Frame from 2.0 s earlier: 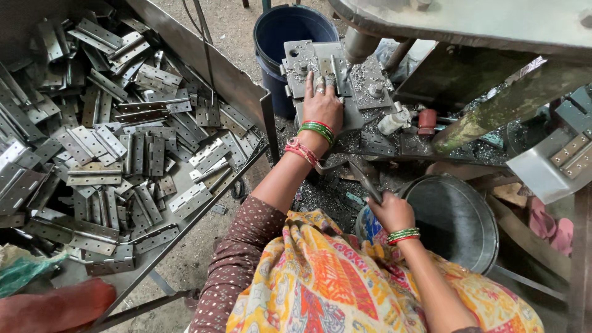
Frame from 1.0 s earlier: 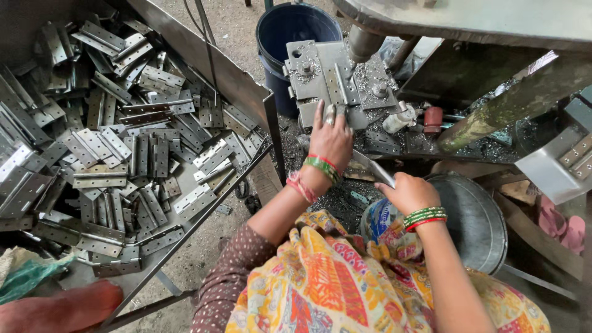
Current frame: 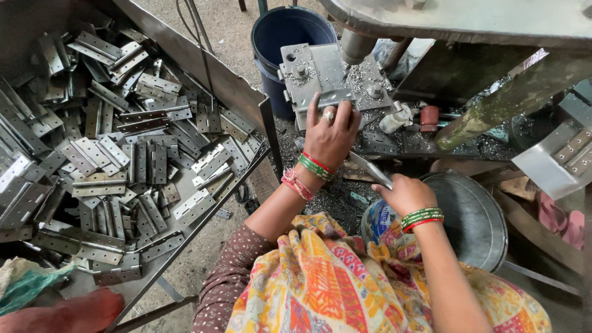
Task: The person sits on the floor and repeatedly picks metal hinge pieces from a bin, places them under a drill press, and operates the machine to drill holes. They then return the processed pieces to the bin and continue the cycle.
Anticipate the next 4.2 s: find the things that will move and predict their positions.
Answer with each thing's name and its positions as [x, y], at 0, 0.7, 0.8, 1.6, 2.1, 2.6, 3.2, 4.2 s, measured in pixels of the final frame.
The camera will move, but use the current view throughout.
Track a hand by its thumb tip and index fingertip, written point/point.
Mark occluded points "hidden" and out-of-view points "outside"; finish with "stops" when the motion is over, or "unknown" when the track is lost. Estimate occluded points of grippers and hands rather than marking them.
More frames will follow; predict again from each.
metal drill press lever handle: [370, 168] [370, 168] [371, 169] [366, 182] [367, 185] [373, 181] [379, 166] [377, 172]
steel hinge with holes: [334, 100] [338, 101] [340, 102] [332, 90] [331, 82] [332, 64] stops
steel hinge with holes: [139, 163] [139, 163] [139, 163] [139, 163] [139, 163] [139, 163] [130, 159] [298, 103]
left hand: [352, 124]/[350, 115] [346, 122]/[337, 104] [348, 124]/[336, 106] [337, 112]/[332, 98] [338, 106]/[330, 98] [345, 94]/[336, 94] [160, 153]/[131, 144] [304, 125]/[306, 106]
right hand: [374, 188]/[396, 192] [373, 187]/[389, 190] [377, 190]/[392, 193] [370, 200]/[385, 205] [371, 201]/[384, 207] [376, 200]/[390, 203] [390, 192]/[412, 197] [381, 192]/[401, 196]

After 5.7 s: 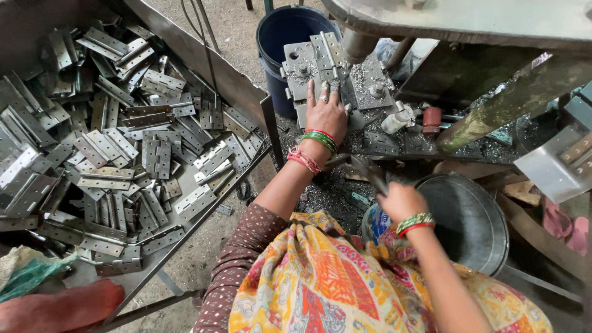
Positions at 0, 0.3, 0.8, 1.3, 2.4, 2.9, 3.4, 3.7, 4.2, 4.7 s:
steel hinge with holes: [331, 87] [330, 93] [330, 79] [332, 83] [344, 137] [315, 103] [343, 110] [339, 101] [337, 101] [336, 93]
left hand: [346, 111]/[335, 105] [340, 109]/[333, 105] [340, 106]/[331, 104] [337, 105]/[332, 100] [356, 146]/[355, 135] [345, 118]/[343, 107] [356, 134]/[339, 123] [345, 122]/[336, 113] [340, 125]/[334, 118] [343, 116]/[335, 116]

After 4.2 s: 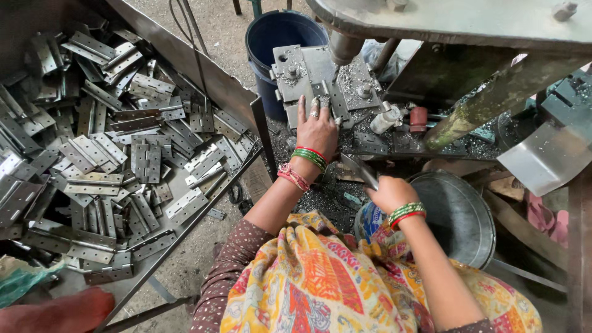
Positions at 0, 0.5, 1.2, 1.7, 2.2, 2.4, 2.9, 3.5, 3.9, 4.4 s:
metal drill press lever handle: [361, 171] [362, 170] [360, 179] [362, 180] [360, 182] [359, 176] [359, 180] [367, 180] [368, 166] [373, 165]
steel hinge with holes: [328, 101] [328, 93] [329, 85] [328, 81] [322, 81] [321, 79] [322, 77] [325, 71] stops
steel hinge with holes: [146, 161] [146, 161] [146, 161] [146, 161] [146, 161] [146, 161] [146, 161] [146, 161] [142, 146] [152, 146]
left hand: [332, 124]/[326, 118] [335, 116]/[327, 115] [333, 113]/[327, 108] [328, 102]/[323, 99] [330, 103]/[321, 103] [330, 104]/[322, 102] [334, 107]/[325, 108] [321, 115]/[321, 106] [171, 153]/[148, 144] [159, 157]/[153, 151]
right hand: [365, 192]/[378, 194] [367, 192]/[382, 194] [363, 195]/[378, 200] [365, 197]/[380, 201] [364, 195]/[378, 199] [362, 194]/[377, 195] [360, 200]/[373, 205] [369, 200]/[386, 207] [379, 191]/[401, 198] [382, 187]/[403, 191]

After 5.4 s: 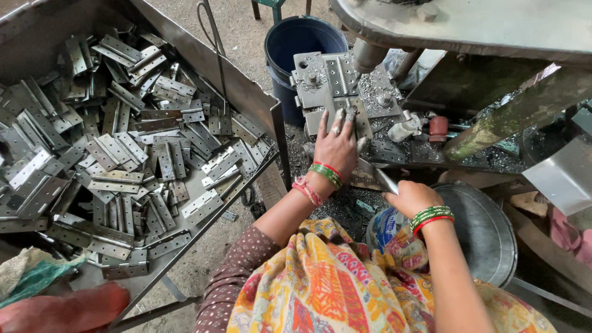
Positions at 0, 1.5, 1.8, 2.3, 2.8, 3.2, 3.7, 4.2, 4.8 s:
metal drill press lever handle: [380, 177] [379, 174] [373, 193] [375, 189] [379, 177] [382, 175] [380, 175] stops
steel hinge with holes: [341, 76] [335, 52] hidden hidden hidden hidden hidden hidden hidden
steel hinge with holes: [350, 117] [340, 88] [339, 89] [338, 73] [342, 79] [339, 71] [359, 141] [335, 115] [348, 107]
left hand: [364, 141]/[349, 127] [347, 105]/[340, 107] [348, 108]/[339, 108] [344, 98]/[340, 98] [362, 130]/[349, 114] [349, 105]/[342, 105] [361, 146]/[358, 136] [354, 122]/[355, 112] [358, 130]/[346, 121]
right hand: [384, 197]/[399, 197] [389, 198]/[400, 197] [376, 209]/[389, 214] [377, 205]/[391, 210] [386, 196]/[402, 197] [386, 196]/[402, 198] [385, 195]/[401, 196] stops

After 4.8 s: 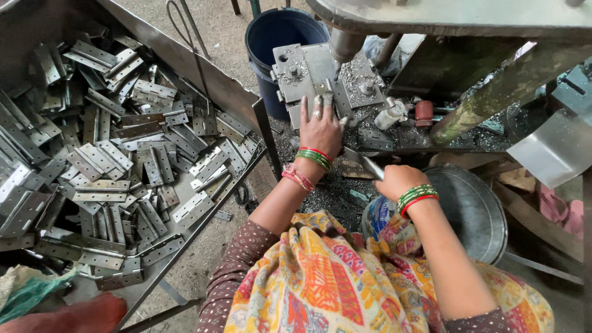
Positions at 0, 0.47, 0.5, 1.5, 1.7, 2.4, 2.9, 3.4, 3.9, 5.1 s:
metal drill press lever handle: [366, 164] [361, 180] [361, 178] [364, 172] [371, 167] [376, 161] [374, 161] [373, 169] [369, 166] [366, 175]
steel hinge with holes: [332, 100] [328, 101] [327, 101] [321, 70] [321, 62] [324, 64] [324, 64] [324, 64] [324, 64] [316, 48]
steel hinge with holes: [156, 166] [156, 166] [156, 166] [156, 166] [156, 166] [151, 159] [164, 155] [291, 102] [331, 100] [318, 78]
left hand: [344, 123]/[331, 114] [335, 119]/[326, 114] [335, 118]/[326, 112] [327, 94]/[321, 95] [324, 91]/[320, 92] [191, 153]/[171, 146] [174, 157]/[161, 148] [317, 115]/[298, 96] [339, 122]/[331, 108] [327, 96]/[322, 95]
right hand: [377, 185]/[389, 184] [369, 196]/[379, 198] [370, 195]/[380, 196] [367, 190]/[382, 191] [373, 185]/[388, 187] [387, 184]/[410, 188] [382, 184]/[404, 186] [377, 186]/[396, 188] [380, 188]/[390, 187] [370, 195]/[385, 196]

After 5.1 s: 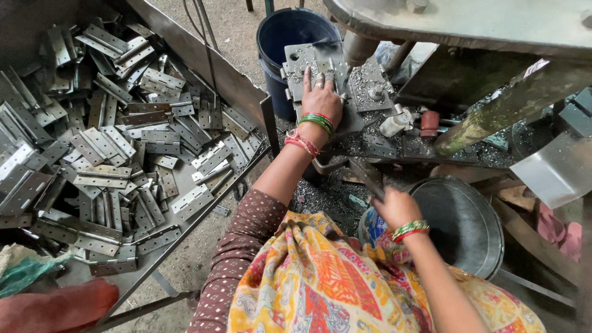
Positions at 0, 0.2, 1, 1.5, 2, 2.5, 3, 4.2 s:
steel hinge with holes: [331, 79] [332, 72] [342, 99] [335, 105] [344, 109] [342, 102] [339, 94] [331, 83]
left hand: [335, 98]/[329, 97] [337, 101]/[331, 99] [349, 131]/[339, 134] [360, 124]/[361, 113] [354, 134]/[338, 121] [346, 121]/[337, 117] [343, 122]/[334, 118] [341, 103]/[331, 101]
right hand: [369, 199]/[384, 201] [367, 202]/[380, 206] [379, 191]/[395, 192] [378, 192]/[393, 192] [376, 193]/[391, 191] [367, 196]/[381, 197] [364, 201]/[375, 201] [371, 195]/[386, 200]

